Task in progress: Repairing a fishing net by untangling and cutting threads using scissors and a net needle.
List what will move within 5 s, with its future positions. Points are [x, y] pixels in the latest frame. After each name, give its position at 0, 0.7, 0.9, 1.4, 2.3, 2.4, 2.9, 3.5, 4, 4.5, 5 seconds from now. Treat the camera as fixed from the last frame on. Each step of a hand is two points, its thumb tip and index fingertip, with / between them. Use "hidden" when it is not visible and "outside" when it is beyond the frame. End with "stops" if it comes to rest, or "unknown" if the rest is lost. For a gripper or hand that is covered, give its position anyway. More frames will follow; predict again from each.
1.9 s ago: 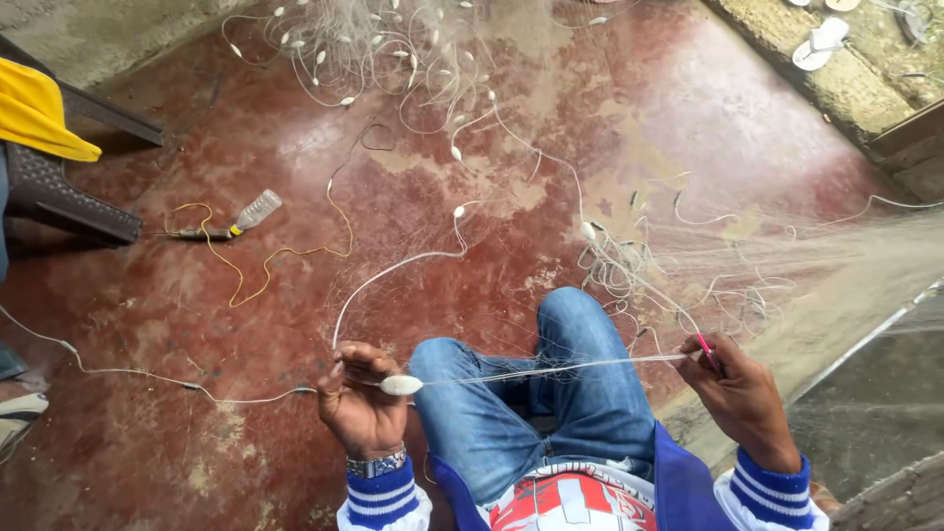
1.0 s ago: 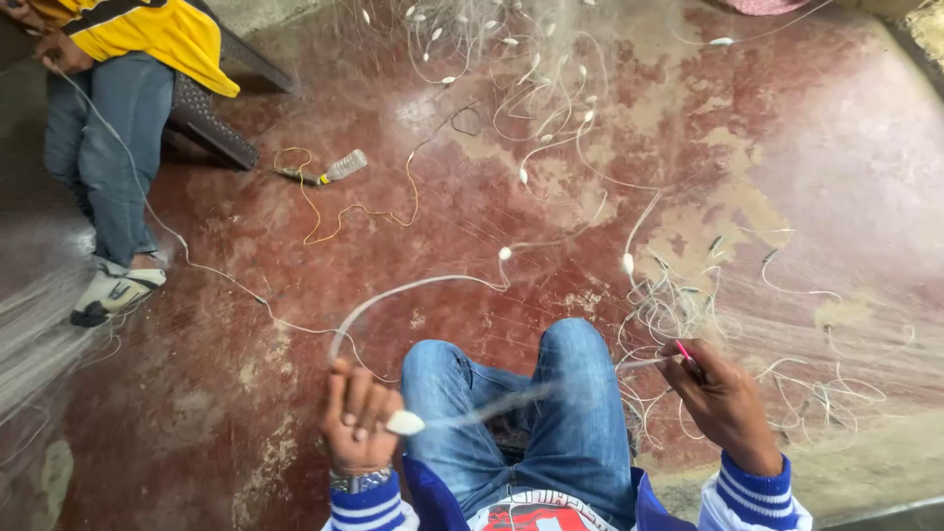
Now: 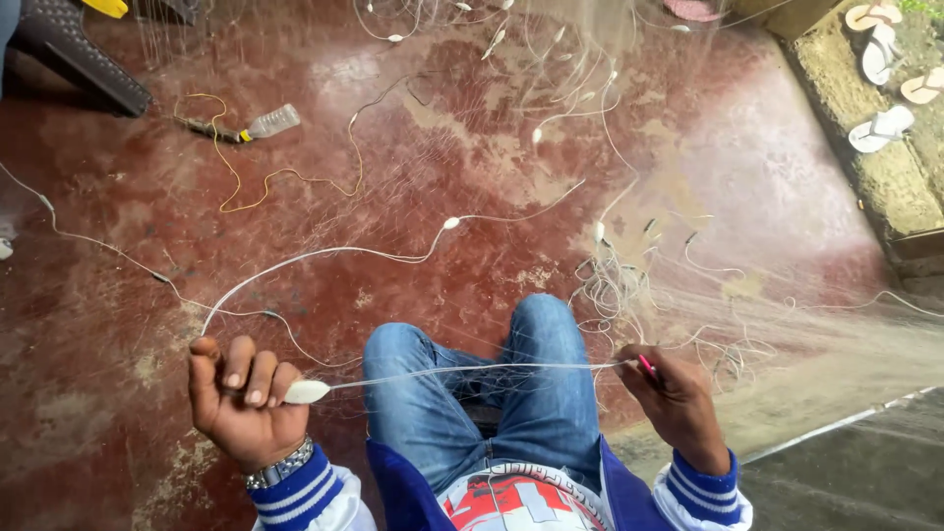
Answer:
pink scissors: [649, 369] [702, 345] [714, 342] [706, 344] [754, 398] [726, 392] [685, 377] [656, 337] [622, 319] [572, 328] [618, 312]
fishing net with white float line: [305, 391] [379, 382] [379, 379] [370, 353] [441, 346] [422, 339] [387, 307] [286, 387] [253, 429] [193, 493] [201, 499]
left hand: [198, 359]/[205, 350] [285, 338]/[300, 314] [283, 338]/[300, 321] [278, 316]/[281, 316] [391, 267]/[394, 274] [361, 268]/[363, 266] [304, 254]/[312, 240] [190, 356]/[209, 355] [114, 406]/[140, 396] [28, 477]/[41, 474] [31, 484]/[47, 485]
right hand: [619, 370]/[619, 364] [675, 348]/[683, 342] [686, 344]/[693, 340] [676, 349]/[685, 346] [709, 400]/[714, 387] [689, 394]/[691, 386] [658, 375]/[662, 365] [642, 348]/[646, 314] [611, 330]/[607, 295] [562, 339]/[555, 302] [592, 314]/[588, 261]

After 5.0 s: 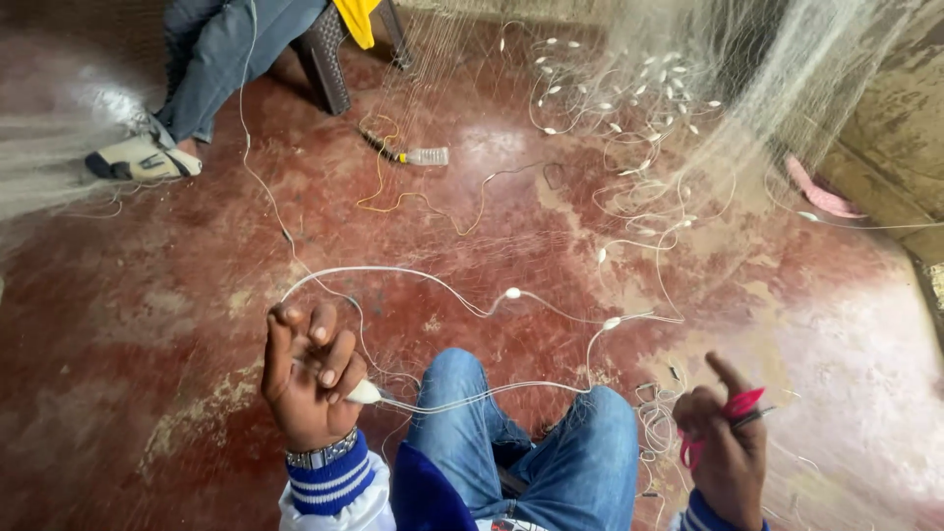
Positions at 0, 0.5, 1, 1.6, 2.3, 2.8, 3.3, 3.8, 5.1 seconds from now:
pink scissors: [730, 413] [510, 273] [660, 385] [684, 426] [707, 500] [740, 521] [780, 526] [658, 419] [665, 408]
fishing net with white float line: [363, 392] [365, 403] [392, 352] [398, 365] [732, 226] [782, 233] [745, 223] [680, 238] [647, 233]
left hand: [275, 321]/[293, 324] [281, 327]/[298, 331] [349, 283]/[366, 270] [379, 308]/[394, 305] [711, 265]/[787, 329] [769, 338]/[784, 311] [667, 268]/[664, 260] [523, 272]/[509, 252] [501, 298]/[488, 277]
right hand: [705, 405]/[713, 358] [484, 292]/[468, 262] [630, 390]/[618, 381] [651, 422]/[641, 409] [664, 492]/[652, 483] [690, 512]/[690, 499] [732, 515]/[725, 496] [633, 419]/[619, 396] [636, 405]/[629, 372]

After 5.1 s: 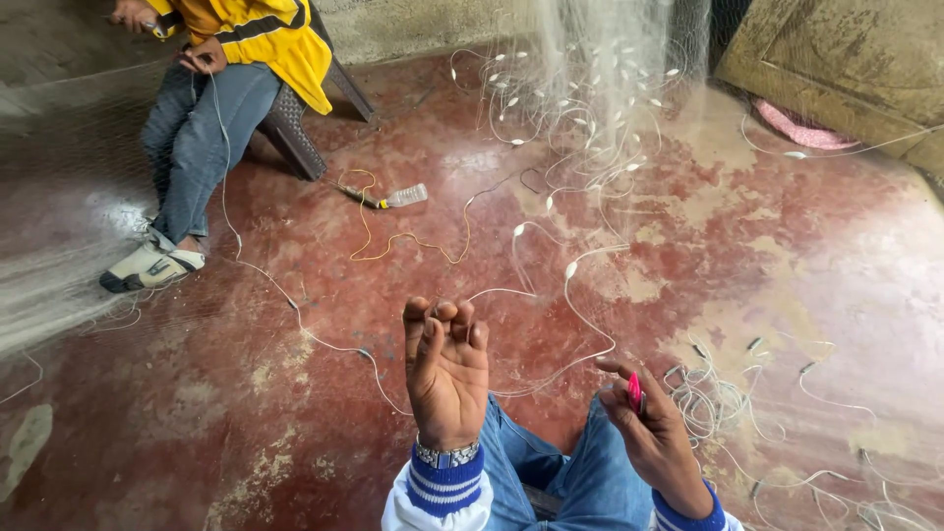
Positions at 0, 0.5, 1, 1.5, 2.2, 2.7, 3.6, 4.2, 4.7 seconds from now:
pink scissors: [636, 392] [636, 399] [659, 409] [655, 409] [758, 457] [671, 439] [638, 426] stops
fishing net with white float line: [568, 229] [571, 240] [594, 234] [614, 237] [653, 234] [589, 227] [558, 234] [566, 238] [578, 238]
left hand: [436, 325]/[422, 308] [476, 310]/[448, 298] [553, 344]/[545, 300] [508, 351]/[524, 336] [623, 371]/[649, 371] [469, 303]/[473, 296] [478, 307]/[445, 292] [486, 322]/[453, 306] [506, 337]/[473, 298]
right hand: [606, 396]/[596, 364] [610, 404]/[600, 367] [629, 413]/[623, 398] [625, 413]/[620, 376] [723, 444]/[711, 409] [635, 436]/[629, 399] [613, 433]/[606, 386] [599, 430]/[596, 381] [605, 431]/[603, 382]

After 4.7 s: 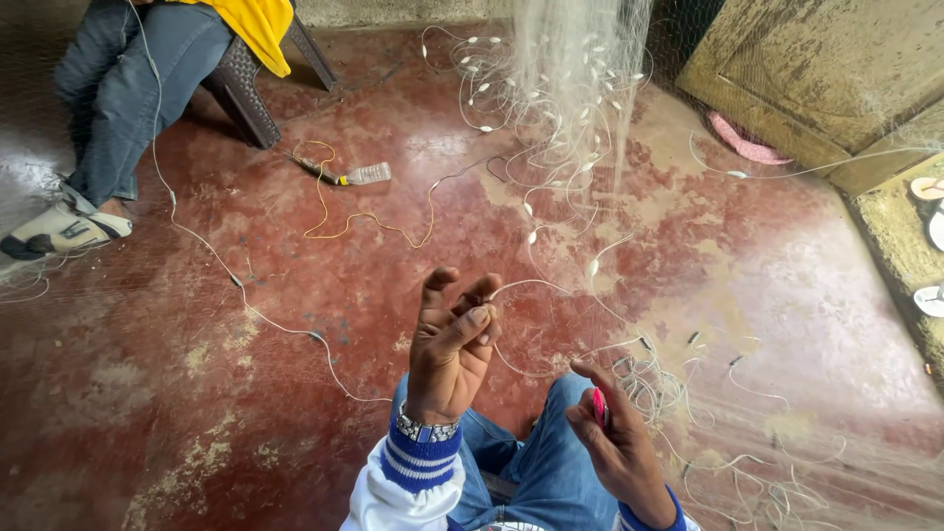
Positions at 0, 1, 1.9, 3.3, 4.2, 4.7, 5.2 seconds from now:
pink scissors: [599, 406] [648, 406] [494, 509] outside [633, 520] [650, 530] outside
fishing net with white float line: [561, 221] [656, 214] [673, 269] [631, 365] [563, 284] [568, 237] [574, 294]
left hand: [484, 317]/[452, 276] [532, 384]/[536, 349] [548, 345]/[554, 372] outside [281, 504]/[284, 503] [328, 474]/[326, 489] [337, 486]/[338, 469]
right hand: [574, 413]/[573, 365] [621, 408]/[624, 362] [492, 504]/[456, 443] outside/[482, 503] [618, 525]/outside unknown

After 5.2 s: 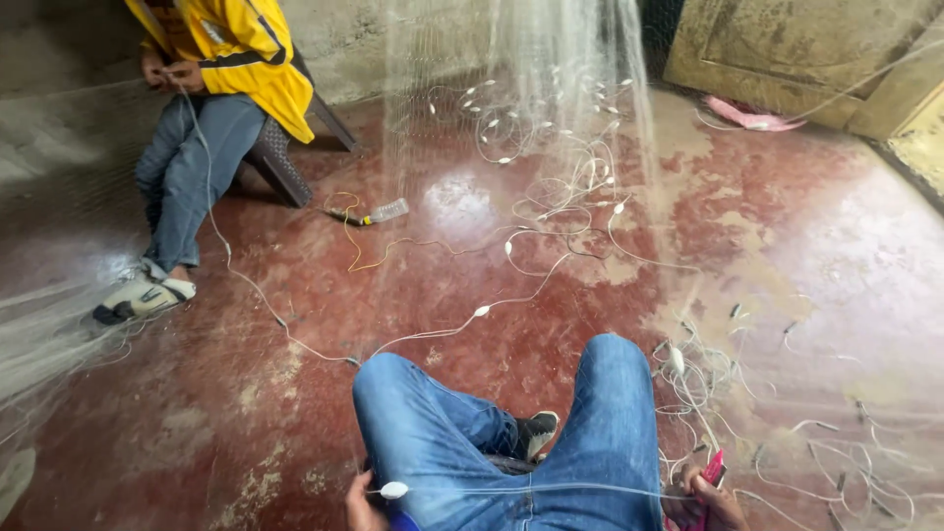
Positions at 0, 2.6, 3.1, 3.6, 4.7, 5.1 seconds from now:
pink scissors: [711, 475] outside hidden hidden [728, 312] [726, 314]
fishing net with white float line: [568, 243] [629, 235] [498, 172] [437, 208] [502, 191] [496, 179]
left hand: [368, 470]/[370, 457] [531, 296]/[592, 281] [359, 246]/[356, 243] [307, 270]/[330, 263] [481, 300]/[543, 313] [431, 267]/[431, 265]
right hand: [700, 484]/[686, 493] outside unknown

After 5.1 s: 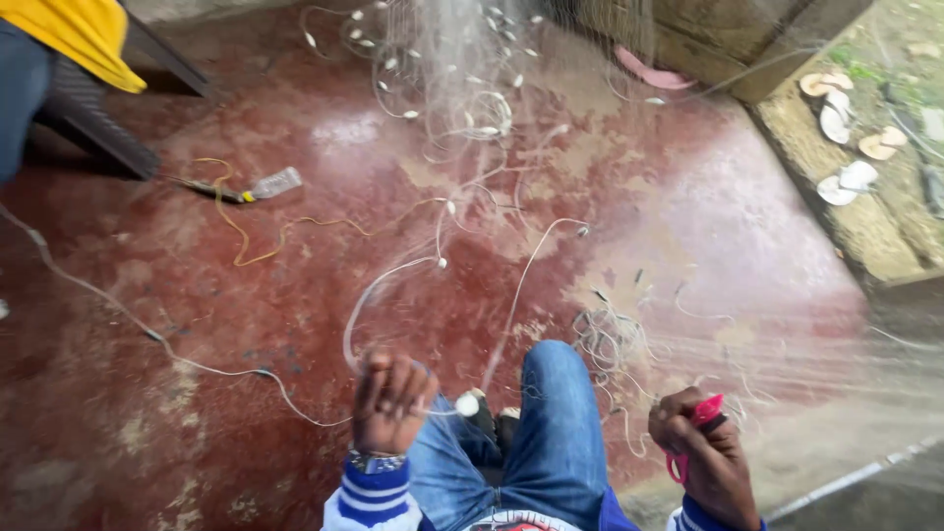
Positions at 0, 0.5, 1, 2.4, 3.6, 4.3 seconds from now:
pink scissors: [702, 416] [609, 412] [630, 423] [604, 428] stops
fishing net with white float line: [450, 251] [401, 275] [449, 271] [434, 279] [425, 277] [414, 284]
left hand: [382, 375]/[383, 372] [258, 431]/[257, 434] [396, 394]/[458, 347] [383, 377]/[353, 388] [377, 390]/[352, 387] [395, 391]/[361, 386]
right hand: [673, 421]/[671, 426] [586, 428]/[582, 423] [606, 439]/[599, 426] [584, 448]/[568, 417] [583, 452]/[563, 410] [581, 450]/[561, 407]

